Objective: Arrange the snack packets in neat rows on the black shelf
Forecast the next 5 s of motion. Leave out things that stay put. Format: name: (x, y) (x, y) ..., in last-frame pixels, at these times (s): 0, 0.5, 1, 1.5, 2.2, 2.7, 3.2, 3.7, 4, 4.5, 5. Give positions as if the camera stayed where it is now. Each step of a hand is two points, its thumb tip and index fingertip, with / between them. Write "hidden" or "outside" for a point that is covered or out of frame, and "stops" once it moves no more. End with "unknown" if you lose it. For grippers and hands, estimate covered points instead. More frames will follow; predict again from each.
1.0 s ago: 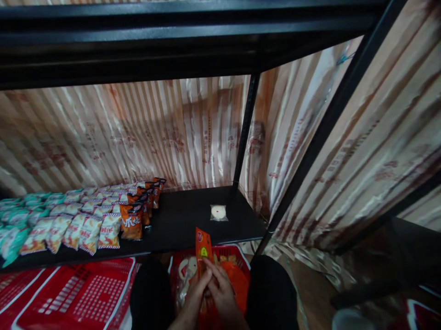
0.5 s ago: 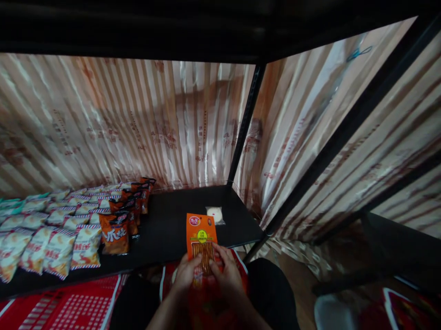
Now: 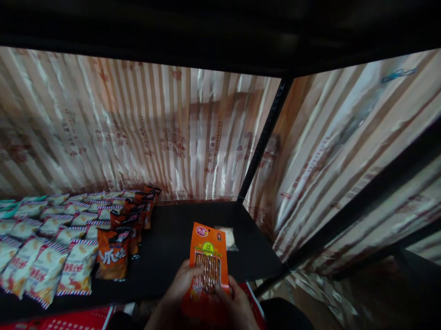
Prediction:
orange snack stick packet: (207, 262) (195, 241) (177, 216) (172, 210) stops
left hand: (205, 266)/(202, 263) (186, 233)/(184, 232) (168, 222)/(166, 221) (164, 223)/(161, 218) (165, 222)/(161, 221) (164, 224)/(158, 222) (157, 223)/(156, 219) (156, 223)/(156, 216) (154, 222)/(155, 216) (155, 222)/(155, 216) (168, 226)/(168, 223)
right hand: (216, 281)/(213, 277) (199, 246)/(200, 245) (181, 221)/(182, 218) (178, 215)/(177, 213) (180, 215)/(178, 215) (178, 217)/(179, 214) (162, 208)/(162, 203) (147, 206)/(150, 199) (146, 206)/(149, 199) (147, 206)/(148, 201) (166, 215)/(164, 213)

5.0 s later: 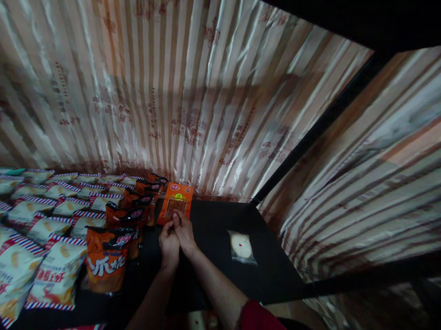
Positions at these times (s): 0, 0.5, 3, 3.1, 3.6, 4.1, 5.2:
left hand: (176, 227)/(176, 223) (231, 311)/(238, 316) outside outside outside outside unknown
right hand: (175, 214)/(172, 210) (233, 290)/(224, 280) outside outside outside outside outside

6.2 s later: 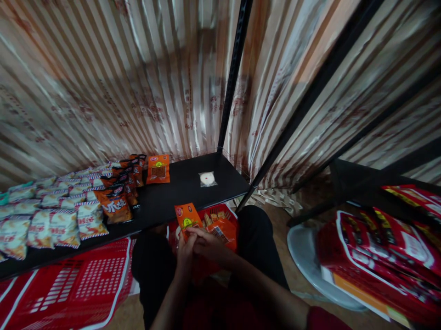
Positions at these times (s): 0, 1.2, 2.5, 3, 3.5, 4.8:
orange snack stick packet: (191, 226) (189, 221) (164, 179) (160, 176) (162, 174) (159, 172)
left hand: (194, 232)/(190, 226) (186, 214)/(186, 217) (156, 176)/(154, 174) (156, 179)/(155, 174) (157, 178)/(155, 177) (161, 179)/(160, 176)
right hand: (193, 249)/(184, 231) (198, 224)/(197, 219) (169, 176)/(170, 174) stops

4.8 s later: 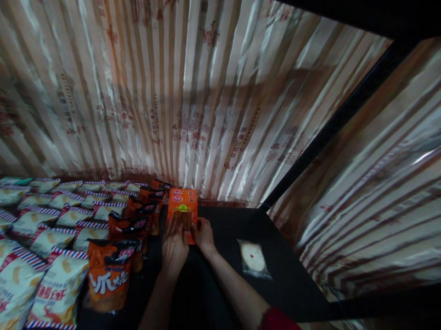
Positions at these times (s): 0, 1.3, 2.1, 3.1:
right hand: (195, 224)/(194, 222) (195, 225)/(193, 218) (187, 216)/(187, 207) (188, 218)/(190, 208)

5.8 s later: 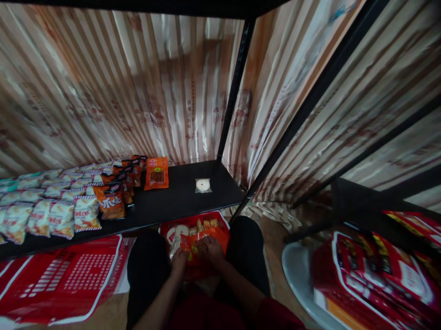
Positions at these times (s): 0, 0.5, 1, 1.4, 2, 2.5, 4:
orange snack stick packet: (198, 247) (200, 246) (199, 238) (196, 235) (194, 237) (196, 232) (182, 229)
right hand: (203, 247)/(200, 243) (205, 246)/(202, 235) (205, 241)/(207, 221) (203, 234)/(203, 230) (204, 239)/(197, 234) (201, 233)/(196, 225) (184, 245)/(176, 232)

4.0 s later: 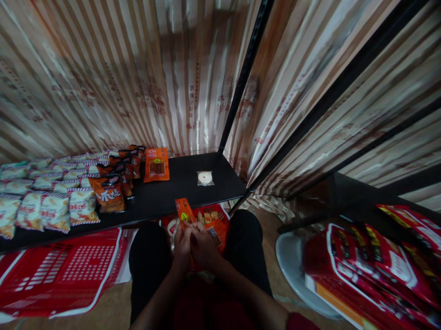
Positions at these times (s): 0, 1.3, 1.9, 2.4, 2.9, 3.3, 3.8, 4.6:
orange snack stick packet: (186, 223) (186, 225) (170, 199) (163, 187) (160, 180) (158, 174) stops
right hand: (189, 239)/(180, 226) (196, 222)/(195, 224) (179, 195)/(178, 196) (172, 184)/(171, 184) (169, 178)/(168, 178) (167, 173)/(166, 172) (169, 171)/(169, 166) (168, 171)/(169, 166)

